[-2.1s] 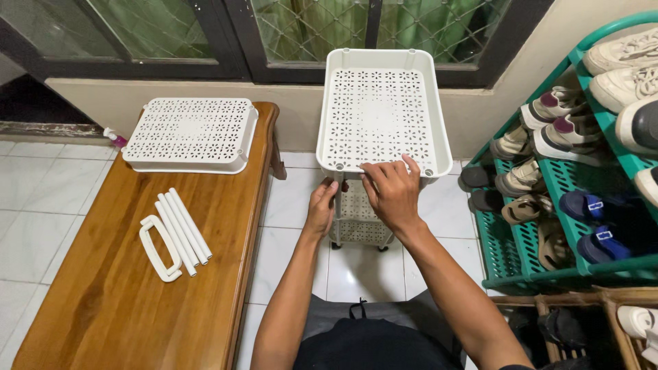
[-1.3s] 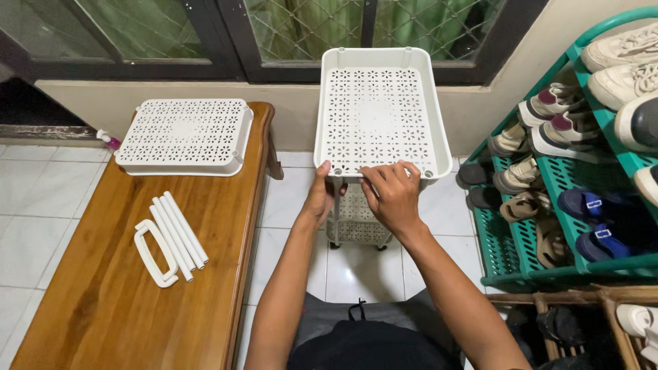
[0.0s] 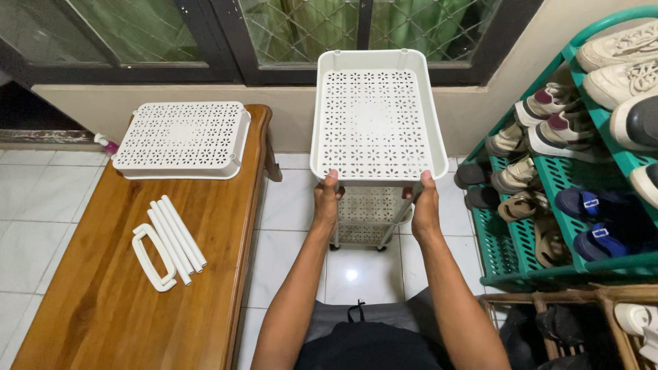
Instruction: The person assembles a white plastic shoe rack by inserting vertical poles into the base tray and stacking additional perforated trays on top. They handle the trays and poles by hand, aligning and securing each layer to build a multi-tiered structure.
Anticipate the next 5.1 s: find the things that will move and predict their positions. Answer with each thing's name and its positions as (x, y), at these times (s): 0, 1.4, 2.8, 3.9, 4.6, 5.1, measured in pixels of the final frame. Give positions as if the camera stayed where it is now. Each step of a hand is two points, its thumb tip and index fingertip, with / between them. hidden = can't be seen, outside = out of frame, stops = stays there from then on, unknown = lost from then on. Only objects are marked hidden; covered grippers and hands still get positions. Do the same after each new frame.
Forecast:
left hand: (333, 173)/(343, 172) (355, 158)/(350, 131) (317, 130)/(304, 113) (364, 169)/(363, 158) (404, 195)/(396, 157) (297, 107)/(284, 89)
right hand: (429, 171)/(407, 178) (391, 154)/(399, 129) (424, 168)/(453, 154) (463, 144)/(475, 127) (469, 110)/(470, 104) (427, 165)/(462, 147)

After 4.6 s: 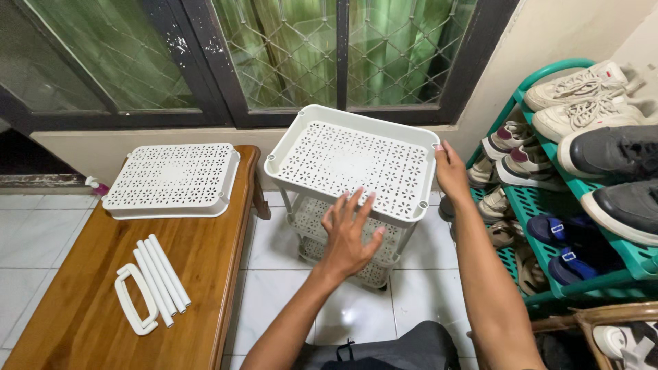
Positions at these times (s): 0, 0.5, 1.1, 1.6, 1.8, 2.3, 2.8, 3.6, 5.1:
left hand: (381, 231)/(370, 194) (281, 151)/(269, 135) (282, 185)/(272, 161) (279, 182)/(270, 160) (280, 180)/(270, 159) (279, 181)/(269, 161) (280, 180)/(272, 159) (282, 148)/(270, 132) (326, 209)/(278, 189)
right hand: (439, 148)/(441, 142) (401, 201)/(433, 183) (436, 185)/(437, 158) (432, 181)/(434, 155) (431, 182)/(433, 156) (431, 179)/(432, 155) (434, 184)/(435, 160) (356, 222)/(391, 211) (420, 171)/(425, 151)

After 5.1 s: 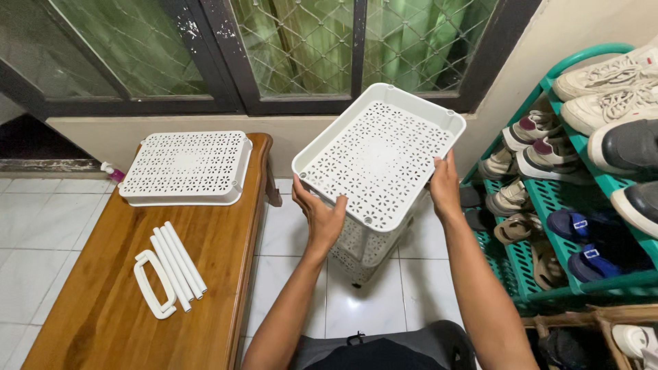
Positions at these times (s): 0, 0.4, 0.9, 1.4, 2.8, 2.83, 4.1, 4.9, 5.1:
white plastic pole: (186, 256) (186, 256) (186, 256) (186, 256) (186, 256) (186, 256) (187, 253) (198, 198) (256, 149)
left hand: (343, 197)/(294, 176) (357, 218)/(326, 199) (344, 215)/(336, 198) (351, 221)/(337, 205) (278, 213)/(261, 194) (267, 221)/(249, 202) (192, 307)/(174, 289) (206, 252)/(192, 242) (255, 193)/(249, 175)
right hand: (438, 159)/(444, 139) (432, 134)/(425, 122) (425, 133)/(423, 122) (420, 172)/(436, 149) (306, 199)/(303, 171) (292, 204)/(289, 178) (206, 278)/(206, 261) (227, 242)/(223, 230) (274, 203)/(270, 189)

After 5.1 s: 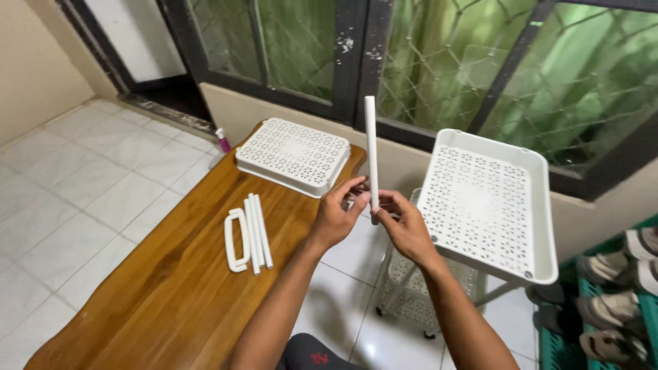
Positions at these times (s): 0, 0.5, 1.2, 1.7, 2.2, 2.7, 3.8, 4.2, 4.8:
white plastic pole: (372, 159) (480, 170) (453, 182) (442, 192) (451, 203) (451, 203) (450, 204) (445, 203) (450, 198)
left hand: (366, 196)/(364, 179) (467, 195)/(471, 182) (443, 202)/(449, 192) (433, 214)/(441, 202) (442, 225)/(451, 213) (442, 225)/(450, 214) (434, 246)/(436, 234) (422, 241)/(423, 224) (255, 253)/(254, 239)
right hand: (374, 210)/(372, 197) (465, 221)/(461, 204) (457, 236)/(453, 222) (468, 274)/(478, 260) (471, 273)/(480, 261) (473, 273)/(480, 261) (476, 273)/(481, 261) (446, 285)/(449, 275) (278, 247)/(281, 238)

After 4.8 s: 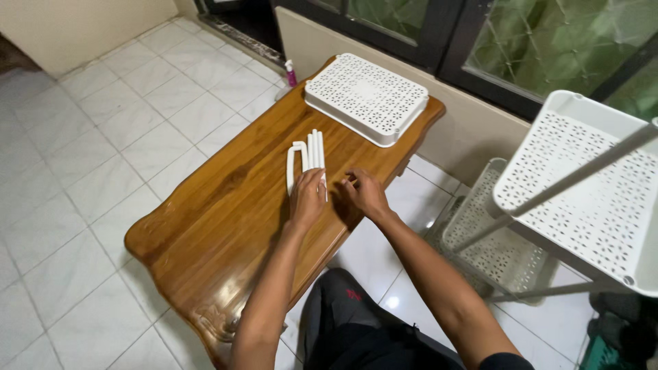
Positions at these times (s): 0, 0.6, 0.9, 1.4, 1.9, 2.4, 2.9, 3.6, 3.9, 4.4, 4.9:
white plastic pole: (322, 161) (321, 164) (322, 164) (331, 165) (371, 156) (439, 139) (468, 228) outside outside outside outside
left hand: (322, 182)/(323, 168) (314, 206)/(314, 186) (311, 206)/(314, 188) (313, 205)/(313, 187) (365, 145)/(369, 140) (436, 135)/(443, 125) (463, 237)/(472, 229) outside outside outside (571, 264)/(594, 254)
right hand: (344, 182)/(349, 174) (321, 187)/(331, 185) (320, 187)/(331, 184) (337, 180)/(338, 185) (378, 189)/(371, 187) (430, 193)/(421, 184) (457, 272)/(453, 257) outside outside/(652, 243) (657, 262)/(650, 246) (655, 272)/(649, 254)

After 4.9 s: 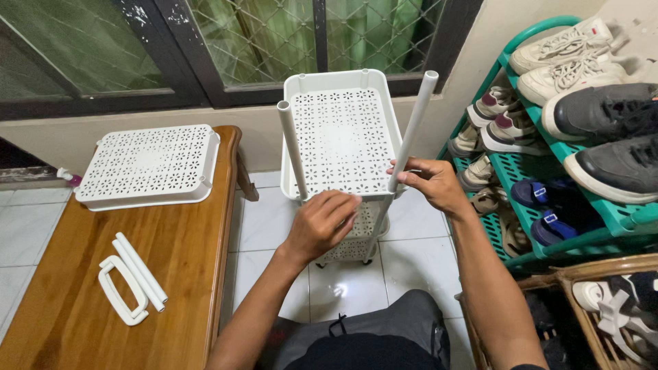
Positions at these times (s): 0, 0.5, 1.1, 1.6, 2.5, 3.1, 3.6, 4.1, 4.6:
left hand: (352, 214)/(355, 199) (319, 210)/(291, 186) (309, 204)/(298, 191) (306, 200)/(299, 192) (309, 197)/(303, 191) (311, 197)/(304, 191) (311, 196)/(305, 191) (270, 141)/(265, 132) (290, 128)/(284, 125)
right hand: (401, 177)/(394, 165) (395, 188)/(391, 173) (390, 193)/(384, 182) (390, 190)/(383, 180) (389, 187)/(388, 177) (387, 190)/(386, 180) (386, 189)/(389, 179) (356, 230)/(379, 210) (325, 230)/(340, 192)

